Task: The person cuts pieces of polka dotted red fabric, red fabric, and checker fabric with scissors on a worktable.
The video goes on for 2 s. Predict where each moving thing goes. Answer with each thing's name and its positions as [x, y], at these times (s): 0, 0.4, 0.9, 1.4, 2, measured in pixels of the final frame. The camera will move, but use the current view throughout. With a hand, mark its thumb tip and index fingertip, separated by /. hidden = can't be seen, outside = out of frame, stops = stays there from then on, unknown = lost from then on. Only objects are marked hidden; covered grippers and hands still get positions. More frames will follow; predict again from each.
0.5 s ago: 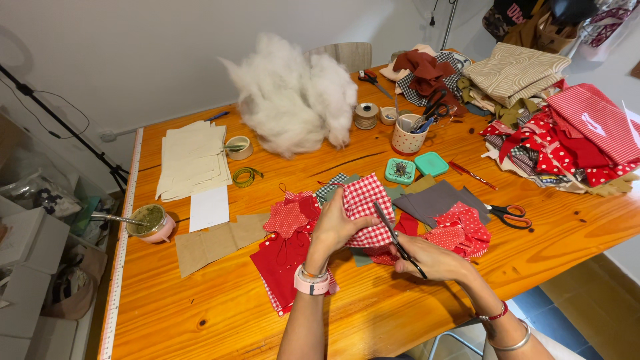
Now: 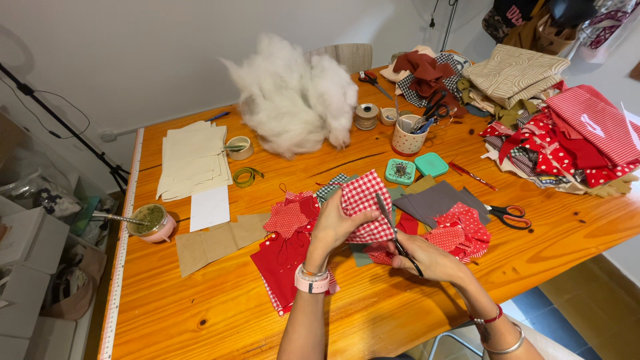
left hand: [384, 214]/[360, 199] [383, 209]/[367, 208] [383, 205]/[369, 194] [374, 196]/[365, 201] [384, 203]/[366, 195]
right hand: [388, 267]/[390, 252] [389, 252]/[384, 251] [370, 255]/[373, 257] [382, 248]/[371, 256] [369, 252]/[372, 261]

